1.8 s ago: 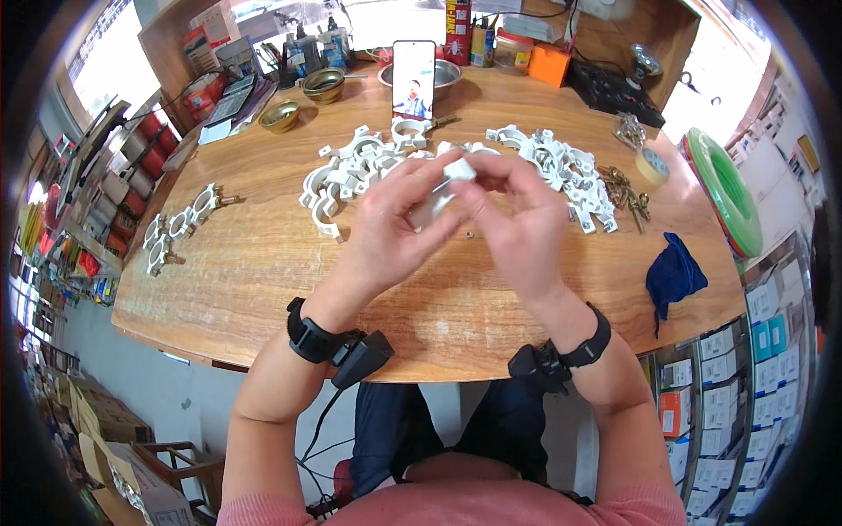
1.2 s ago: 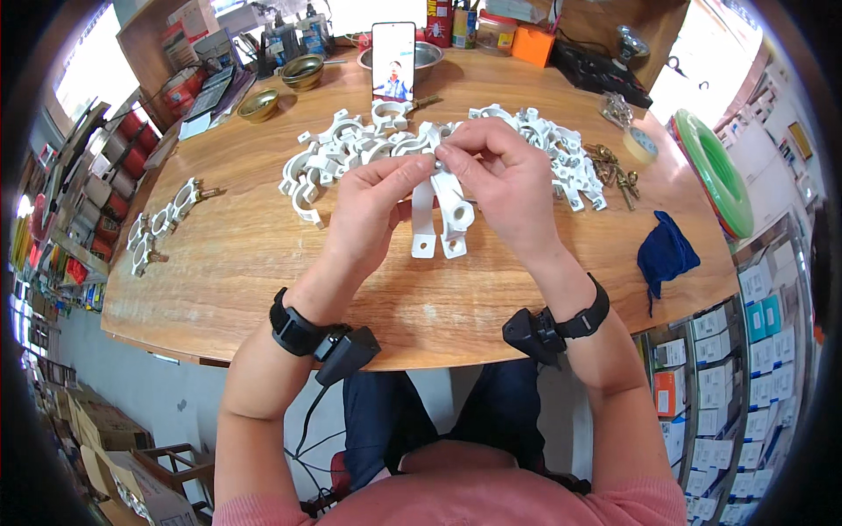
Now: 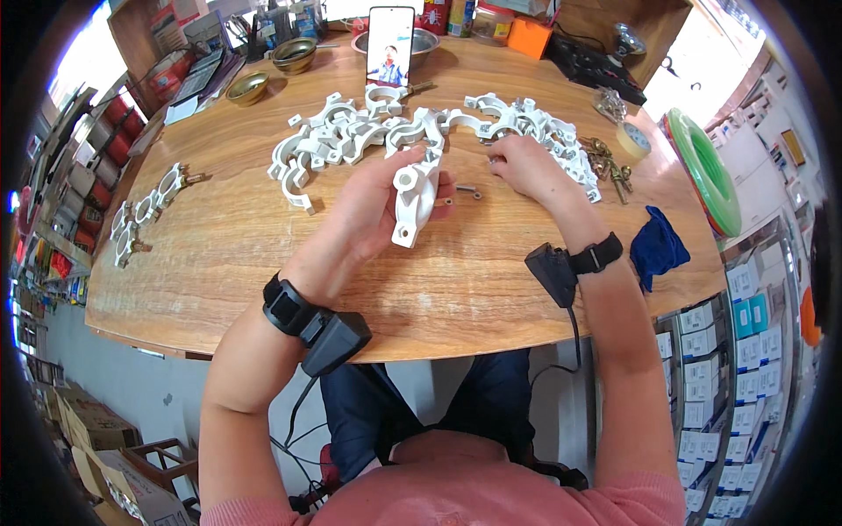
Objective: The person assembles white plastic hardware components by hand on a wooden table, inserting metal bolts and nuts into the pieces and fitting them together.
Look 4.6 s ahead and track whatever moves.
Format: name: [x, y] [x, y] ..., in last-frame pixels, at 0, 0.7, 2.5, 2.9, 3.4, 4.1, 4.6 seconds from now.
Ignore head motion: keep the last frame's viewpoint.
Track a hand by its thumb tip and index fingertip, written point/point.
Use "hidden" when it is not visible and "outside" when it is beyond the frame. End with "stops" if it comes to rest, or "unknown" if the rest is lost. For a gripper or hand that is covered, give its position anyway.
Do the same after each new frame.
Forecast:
white plastic pipe clamp: [414, 197] [420, 218] stops
left hand: [412, 146]/[436, 160] [435, 163]/[447, 181] [435, 163]/[443, 178] [431, 160]/[441, 175] [422, 162]/[437, 171] [426, 154]/[434, 173] [429, 162]/[436, 179]
right hand: [494, 165]/[492, 157] [461, 182]/[454, 167] [462, 186]/[455, 167] [461, 185]/[455, 163] [456, 184]/[455, 163] [452, 178]/[458, 163] [458, 184]/[458, 167]

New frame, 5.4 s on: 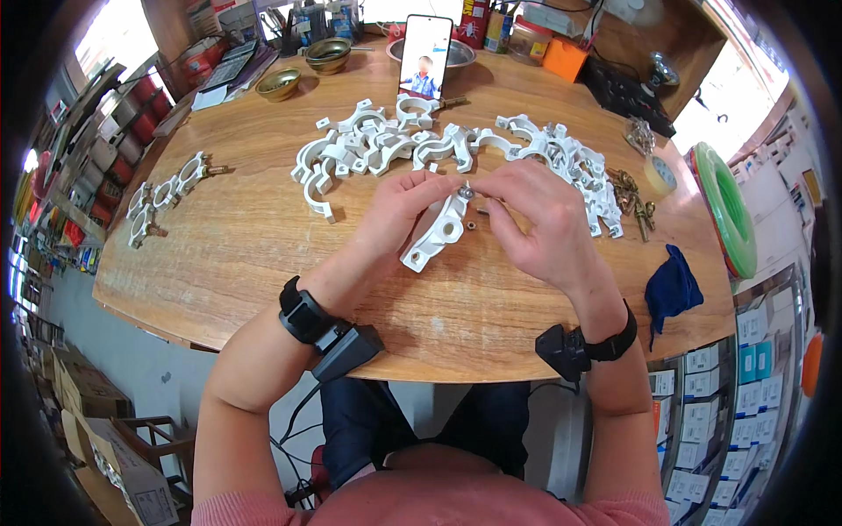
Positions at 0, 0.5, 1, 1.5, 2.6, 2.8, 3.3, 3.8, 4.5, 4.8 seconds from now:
white plastic pipe clamp: [438, 230] [438, 231] [447, 227] [459, 212] [454, 196] [454, 197] [449, 193] [450, 191] [452, 191] [454, 197]
small silver hex nut: [466, 192] [464, 194] [475, 189] [486, 181] [480, 178] [477, 178] [472, 172] [472, 174] [474, 176] [476, 181]
left hand: [452, 181]/[465, 191] [450, 178]/[460, 194] [452, 180]/[468, 190] [480, 230]/[483, 185] [489, 227]/[467, 179] stops

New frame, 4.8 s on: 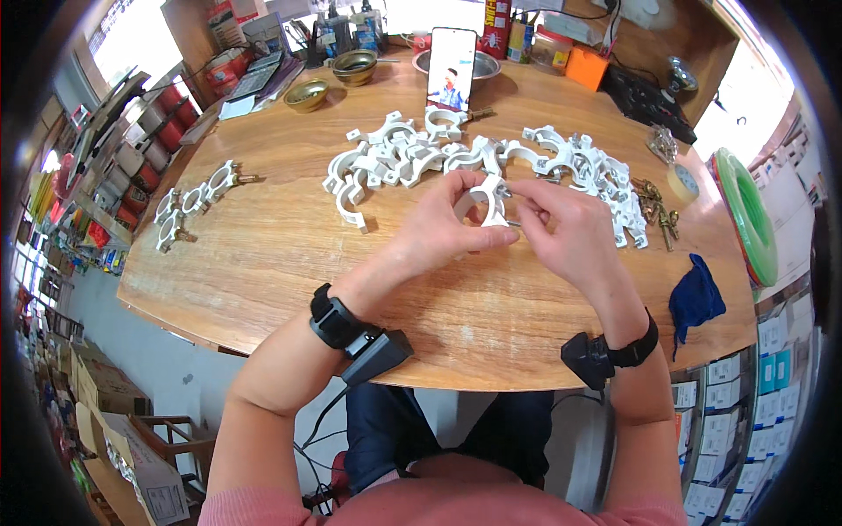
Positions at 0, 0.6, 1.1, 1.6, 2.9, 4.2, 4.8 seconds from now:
white plastic pipe clamp: [483, 206] [481, 203] [486, 204] [481, 204] [486, 198] [493, 209] [456, 185]
left hand: [515, 232]/[489, 189] [512, 234]/[491, 189] [516, 235]/[493, 191] [512, 235]/[485, 188] [518, 235]/[490, 179] [519, 252]/[486, 182] [430, 134]/[477, 156]
right hand: [529, 206]/[519, 193] [527, 202]/[518, 191] [528, 211]/[519, 198] [526, 204]/[519, 194] [520, 200]/[525, 186] [510, 196]/[515, 204] [485, 229]/[492, 191]

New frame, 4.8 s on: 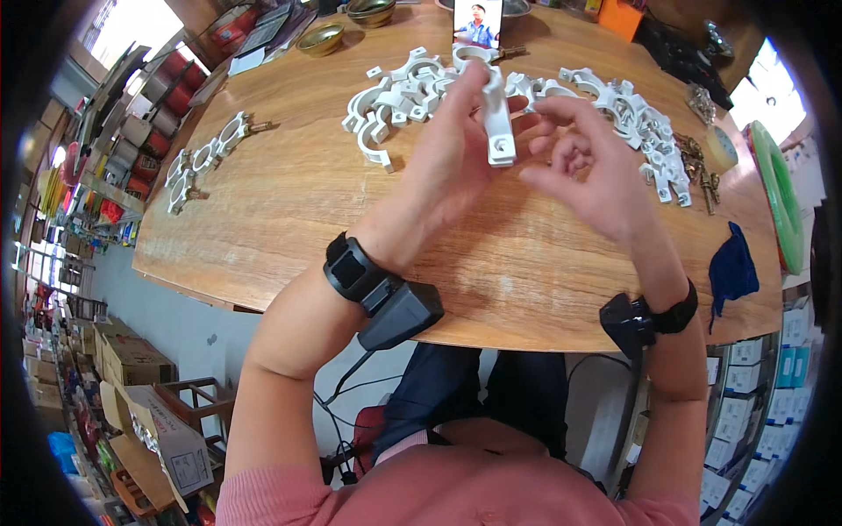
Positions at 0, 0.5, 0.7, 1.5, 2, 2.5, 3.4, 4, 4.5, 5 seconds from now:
white plastic pipe clamp: [497, 121] [513, 133] [523, 128] [564, 153] [597, 128] [549, 133] [514, 134] [532, 161] [546, 159] [535, 122]
short silver bolt: [556, 165] [556, 165] [556, 165] [556, 165] [556, 165] [556, 165] [556, 165] [552, 119] [556, 116] [510, 114]
left hand: [466, 63]/[520, 91] [472, 81]/[541, 106] [461, 75]/[498, 71] [541, 127]/[557, 101] [545, 187]/[596, 127] [542, 137]/[542, 89] [503, 91]/[523, 93] [523, 121]/[540, 122] [536, 130]/[550, 118] [532, 115]/[532, 90]
right hand: [531, 171]/[538, 128] [541, 176]/[537, 153] [560, 147]/[553, 135] [612, 98]/[591, 105] [656, 91]/[634, 80] [588, 108]/[568, 113] [569, 141]/[569, 139] [575, 129]/[573, 113] [575, 118]/[576, 115] [551, 140]/[553, 98]

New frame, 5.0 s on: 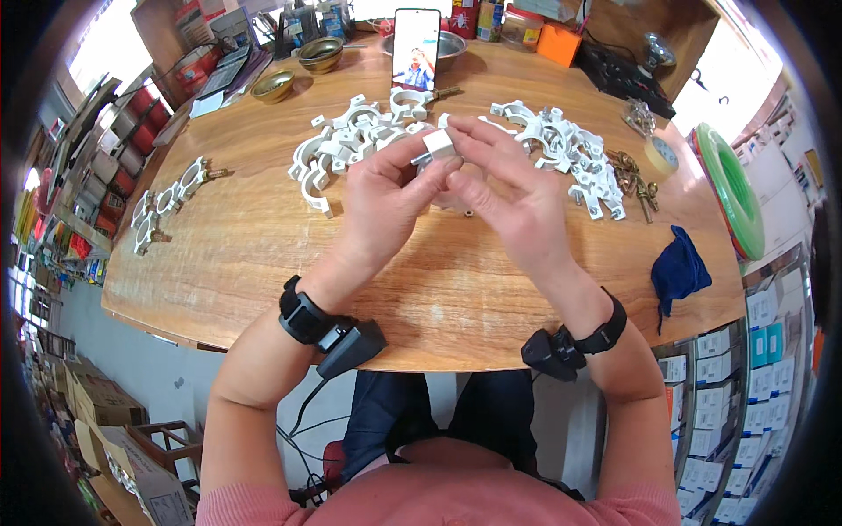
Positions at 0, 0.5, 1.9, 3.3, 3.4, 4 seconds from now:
white plastic pipe clamp: [445, 163] [465, 186] [440, 225] stops
short silver bolt: [421, 159] [462, 160] [462, 185] stops
small silver hex nut: [499, 208] [499, 208] [465, 182] stops
left hand: [443, 156]/[446, 132] [445, 160]/[460, 150] [450, 175]/[462, 182] [450, 169]/[454, 190] stops
right hand: [455, 178]/[459, 140] [474, 157]/[468, 137] [478, 192]/[474, 177] [468, 196]/[473, 181] stops

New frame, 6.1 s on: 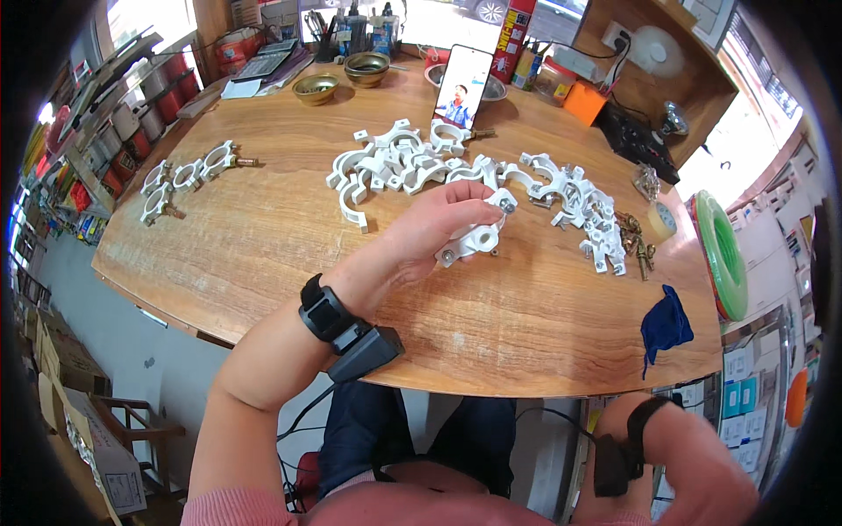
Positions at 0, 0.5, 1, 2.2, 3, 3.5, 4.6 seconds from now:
white plastic pipe clamp: [478, 231] [472, 240] [468, 246] [466, 238] stops
short silver bolt: [507, 206] [502, 216] [498, 224] [492, 213] stops
small silver hex nut: [508, 206] [506, 215] [503, 224] [497, 214] stops
left hand: [497, 212]/[500, 205] [490, 203]/[496, 207] [484, 206]/[491, 218] [480, 199]/[484, 212] stops

